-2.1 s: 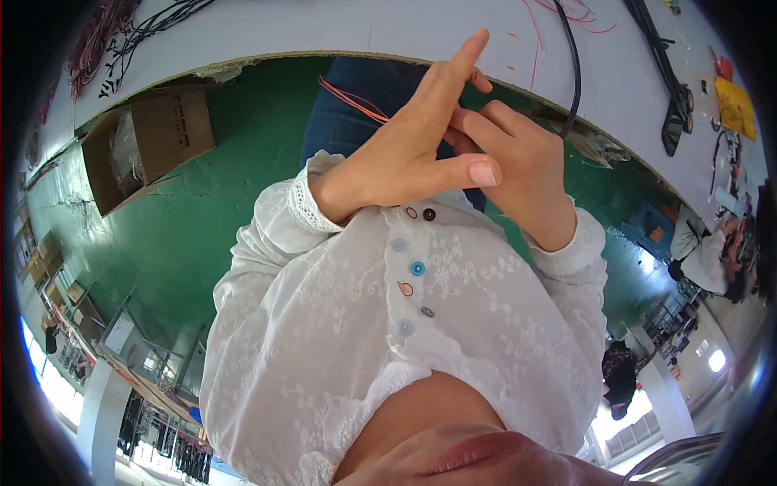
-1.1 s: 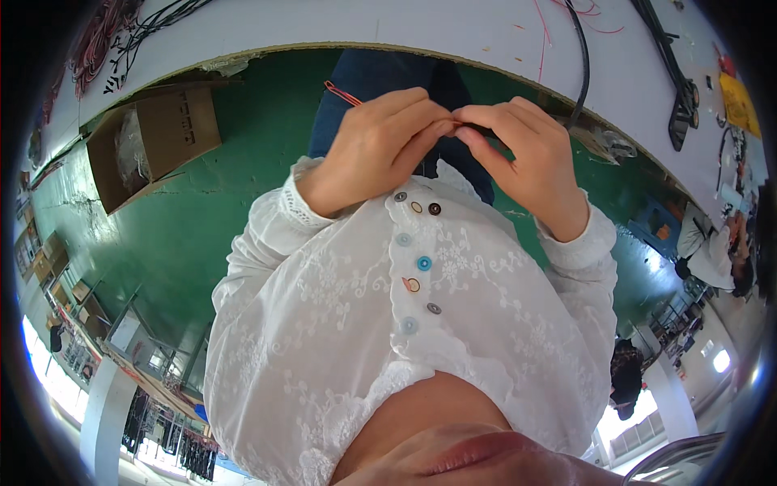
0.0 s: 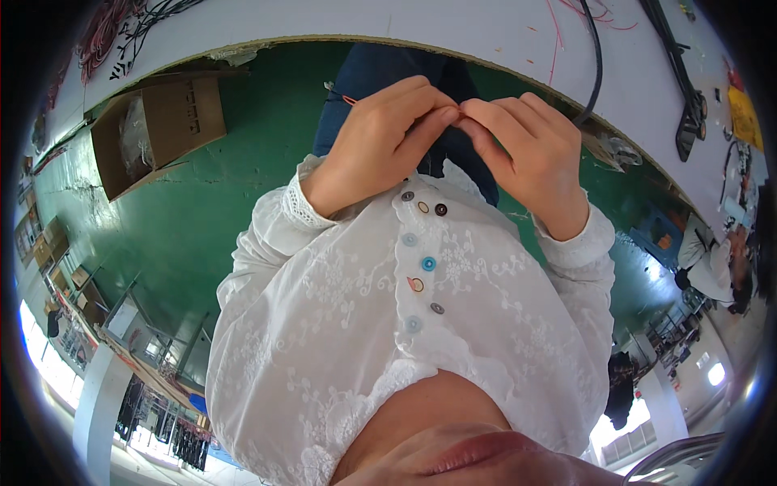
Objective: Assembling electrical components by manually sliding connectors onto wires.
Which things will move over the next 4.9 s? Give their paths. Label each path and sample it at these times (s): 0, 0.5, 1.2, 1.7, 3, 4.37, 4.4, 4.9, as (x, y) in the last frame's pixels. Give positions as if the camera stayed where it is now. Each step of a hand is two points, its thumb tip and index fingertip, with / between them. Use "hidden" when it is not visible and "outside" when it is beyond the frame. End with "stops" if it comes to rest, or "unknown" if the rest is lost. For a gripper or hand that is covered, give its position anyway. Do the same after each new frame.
orange and red wire bunch with connectors: (456, 112) (454, 106) (460, 118) (453, 122) (439, 119) (436, 131) (437, 130) (431, 126)
black sleeve tube: (596, 85) (604, 85) (591, 88) (589, 88) (583, 87) (588, 81) (589, 79) (579, 90)
left hand: (450, 120)/(450, 116) (399, 112)/(401, 104) (430, 117)/(452, 98) (415, 123)/(418, 112) (398, 121)/(406, 110) (422, 132)/(427, 123) (426, 134)/(431, 125) (424, 128)/(425, 121)
right hand: (471, 124)/(472, 111) (514, 119)/(514, 109) (495, 126)/(498, 118) (489, 133)/(494, 119) (491, 133)/(486, 114) (472, 146)/(463, 125) (469, 147)/(461, 125) outside

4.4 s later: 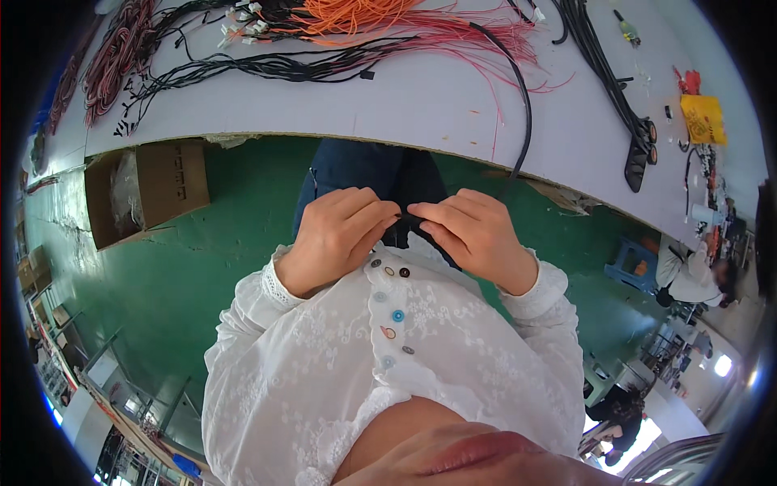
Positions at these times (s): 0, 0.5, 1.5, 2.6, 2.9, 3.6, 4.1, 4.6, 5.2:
orange and red wire bunch with connectors: (398, 216) (394, 212) (563, 24) (609, 60) (189, 242) hidden hidden hidden hidden
black sleeve tube: (523, 152) (516, 162) (498, 131) (487, 125) (381, 89) hidden hidden hidden hidden
orange wire with white connector: hidden hidden hidden hidden hidden hidden hidden (276, 8) (298, 185)
left hand: (390, 220)/(393, 212) (388, 214)/(389, 209) (429, 192)/(430, 190) (389, 205)/(369, 203) (247, 215)/(237, 192) outside outside (264, 40)/(268, 23) (273, 307)/(271, 303)
right hand: (426, 227)/(417, 211) (473, 25)/(474, 12) (559, 40)/(543, 43) (652, 56)/(638, 50) outside (542, 22)/(531, 11) (513, 144)/(502, 127) (404, 164)/(369, 153) (320, 105)/(294, 115)

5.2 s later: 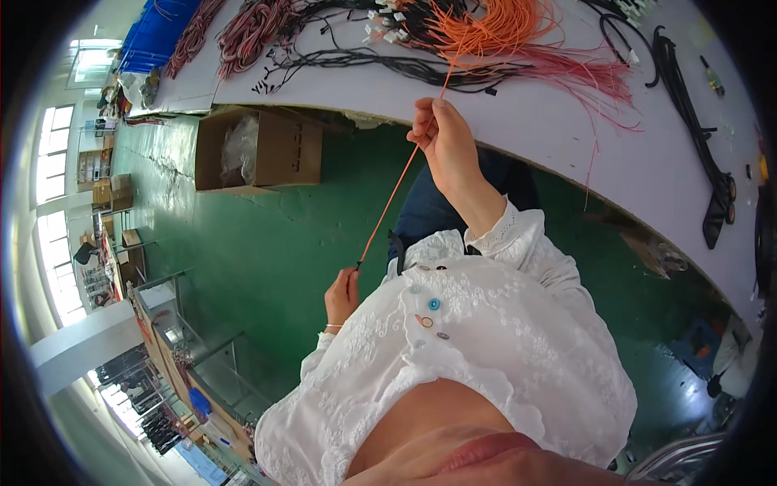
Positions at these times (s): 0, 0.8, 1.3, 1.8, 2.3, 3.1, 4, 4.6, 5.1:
orange wire with white connector: (409, 164) (438, 197) (440, 196) (434, 198) (431, 188) (435, 180) (503, 168) (439, 226) (428, 210)
red wire with black sheath: hidden hidden hidden (394, 64) (408, 73) (434, 74) (475, 188) (459, 181) (438, 186)
left hand: (354, 271)/(354, 268) (360, 266)/(360, 264) (358, 234)/(359, 225) (299, 77)/(291, 73) (303, 108)/(307, 93) (368, 47)/(378, 37) (369, 240)/(372, 233) (450, 196)/(450, 175) (436, 187)/(437, 177)
right hand: (439, 99)/(418, 102) (449, 105)/(433, 112) (488, 114)/(469, 117) (474, 140)/(455, 146) (437, 128)/(421, 134) (449, 123)/(430, 129) (582, 136)/(573, 135) (461, 182)/(451, 186) (448, 186)/(434, 189)

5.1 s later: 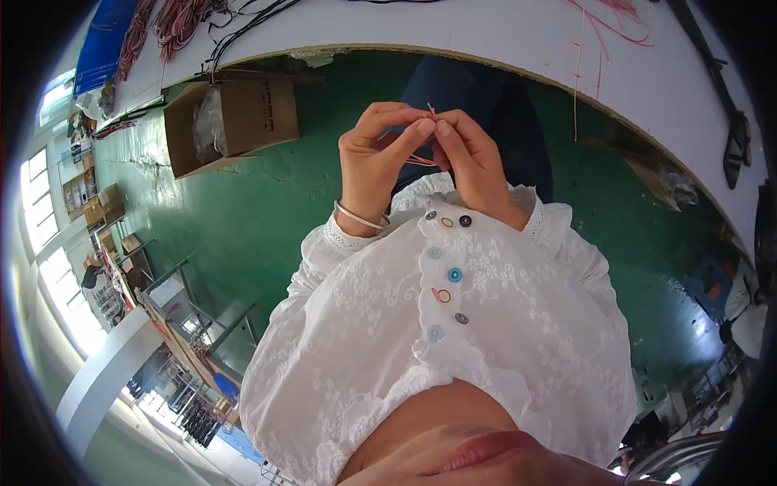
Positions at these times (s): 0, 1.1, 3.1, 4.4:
orange wire with white connector: (419, 159) (430, 129) (361, 33) (423, 121)
red wire with black sheath: (427, 125) (453, 119) (387, 27) (455, 116)
left hand: (425, 128)/(424, 115) (445, 123)/(451, 117) (358, 33)/(366, 24) (449, 127)/(457, 109)
right hand: (440, 125)/(424, 131) (472, 126)/(459, 99) unknown

